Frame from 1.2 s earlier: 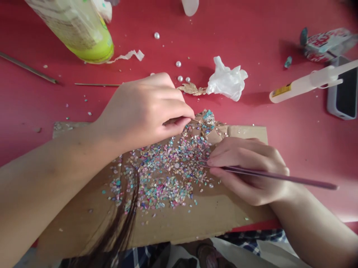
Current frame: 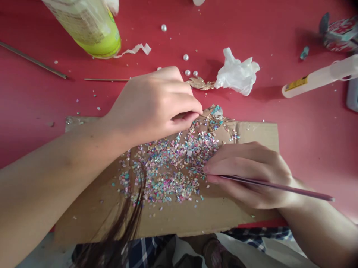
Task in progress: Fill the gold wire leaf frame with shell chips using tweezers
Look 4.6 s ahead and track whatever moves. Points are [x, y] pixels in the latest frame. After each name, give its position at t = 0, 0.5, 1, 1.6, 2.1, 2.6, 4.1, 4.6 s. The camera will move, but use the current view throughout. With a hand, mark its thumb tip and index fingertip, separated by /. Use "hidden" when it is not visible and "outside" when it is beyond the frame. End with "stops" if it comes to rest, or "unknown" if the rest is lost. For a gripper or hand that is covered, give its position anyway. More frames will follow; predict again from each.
purple tweezers: [264, 185] [262, 192] [261, 192] [256, 190] [252, 205] [260, 201] [268, 193] [274, 192]
right hand: [209, 179]/[208, 181] [205, 185]/[206, 185] [204, 185]/[202, 182] [203, 185]/[203, 186] [203, 198]/[193, 195] [202, 189]/[202, 190] [207, 178]/[206, 181] [212, 177]/[213, 183]

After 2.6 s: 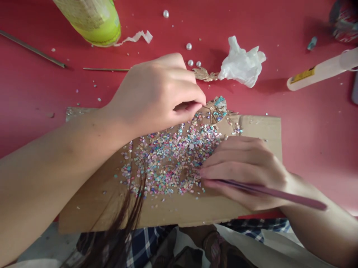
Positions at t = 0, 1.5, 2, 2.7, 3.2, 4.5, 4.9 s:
purple tweezers: [262, 191] [270, 182] [277, 181] [250, 161] [249, 163] [226, 202] [230, 191]
gold wire leaf frame with shell chips: [218, 110] [219, 110] [218, 111] [253, 90] [249, 110] [249, 93] [248, 92]
left hand: [200, 99]/[196, 105] [201, 99]/[198, 105] [200, 100]/[198, 106] [214, 104]/[216, 102] [214, 112]/[216, 112] [210, 104]/[215, 104] [210, 103]/[214, 102]
right hand: [204, 180]/[204, 181] [209, 170]/[208, 173] [214, 168]/[215, 175] [214, 151]/[198, 140] [215, 149]/[203, 139] [199, 189]/[179, 178] [195, 174]/[183, 169]

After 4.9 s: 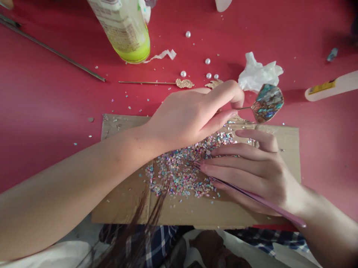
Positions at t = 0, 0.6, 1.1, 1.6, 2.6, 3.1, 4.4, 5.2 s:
purple tweezers: [249, 194] [255, 171] [253, 174] [256, 174] [350, 176] outside outside outside
gold wire leaf frame with shell chips: [267, 103] [264, 104] [265, 104] [265, 105] [240, 113] [238, 111] [238, 112] [239, 116]
left hand: [229, 112]/[233, 111] [230, 112]/[232, 108] [231, 112]/[232, 107] [232, 112]/[232, 110] [214, 106]/[215, 114] [212, 107]/[216, 111] [212, 108]/[218, 110] [216, 111]/[219, 112]
right hand: [213, 176]/[202, 171] [215, 163]/[204, 162] [212, 166]/[202, 165] [215, 166]/[203, 163] [293, 152]/[269, 146] [301, 137]/[280, 133] [305, 135]/[278, 134] [323, 136]/[287, 136]

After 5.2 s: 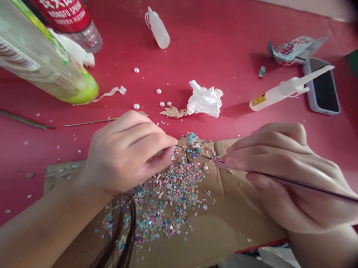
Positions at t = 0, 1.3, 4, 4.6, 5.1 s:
purple tweezers: [282, 180] [275, 183] hidden [302, 173] [285, 130]

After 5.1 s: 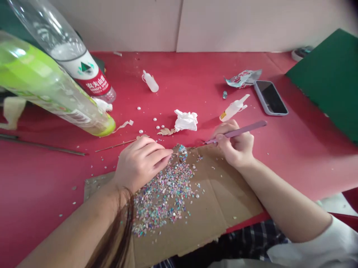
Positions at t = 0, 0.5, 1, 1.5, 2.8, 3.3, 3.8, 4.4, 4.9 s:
purple tweezers: [232, 134] [226, 131] [225, 130] [225, 130] [219, 147] [224, 152] [219, 154] [218, 156] [216, 152]
left hand: [168, 153]/[170, 154] [168, 152]/[171, 152] [170, 153]/[173, 153] [170, 154]/[173, 154] [170, 157]/[175, 156] [168, 159]/[174, 159] [170, 160]/[177, 160] stops
right hand: [218, 136]/[212, 145] [214, 134]/[209, 142] [212, 133]/[207, 141] [212, 133]/[207, 140] [196, 155]/[199, 156] [190, 162]/[197, 164] [190, 163]/[198, 165] [189, 164]/[198, 166] [191, 159]/[198, 165]

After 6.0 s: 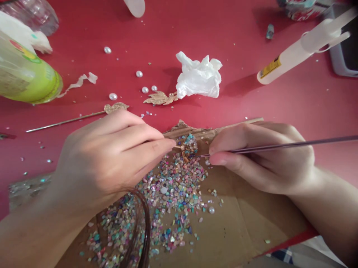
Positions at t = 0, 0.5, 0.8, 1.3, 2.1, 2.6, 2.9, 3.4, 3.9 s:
purple tweezers: [280, 147] [280, 145] [283, 144] [289, 143] [314, 136] [291, 139] [265, 125] [249, 108] [233, 97]
gold wire leaf frame with shell chips: [189, 147] [190, 146] [189, 147] [189, 147] [190, 142] [189, 141] [186, 133] [180, 110] [161, 94]
left hand: [166, 159]/[176, 152] [168, 164]/[176, 156] [165, 158]/[173, 152] [162, 148]/[175, 146] [161, 142]/[170, 142] [163, 141]/[169, 139] [159, 135]/[166, 134] [146, 120]/[154, 121] [134, 107]/[133, 106]
right hand: [205, 160]/[217, 161] [205, 159]/[217, 160] [204, 161]/[218, 160] [208, 159]/[221, 164] [220, 157]/[230, 166] [218, 154]/[231, 165] [218, 140]/[223, 153] [213, 122]/[217, 134] [200, 107]/[199, 120]

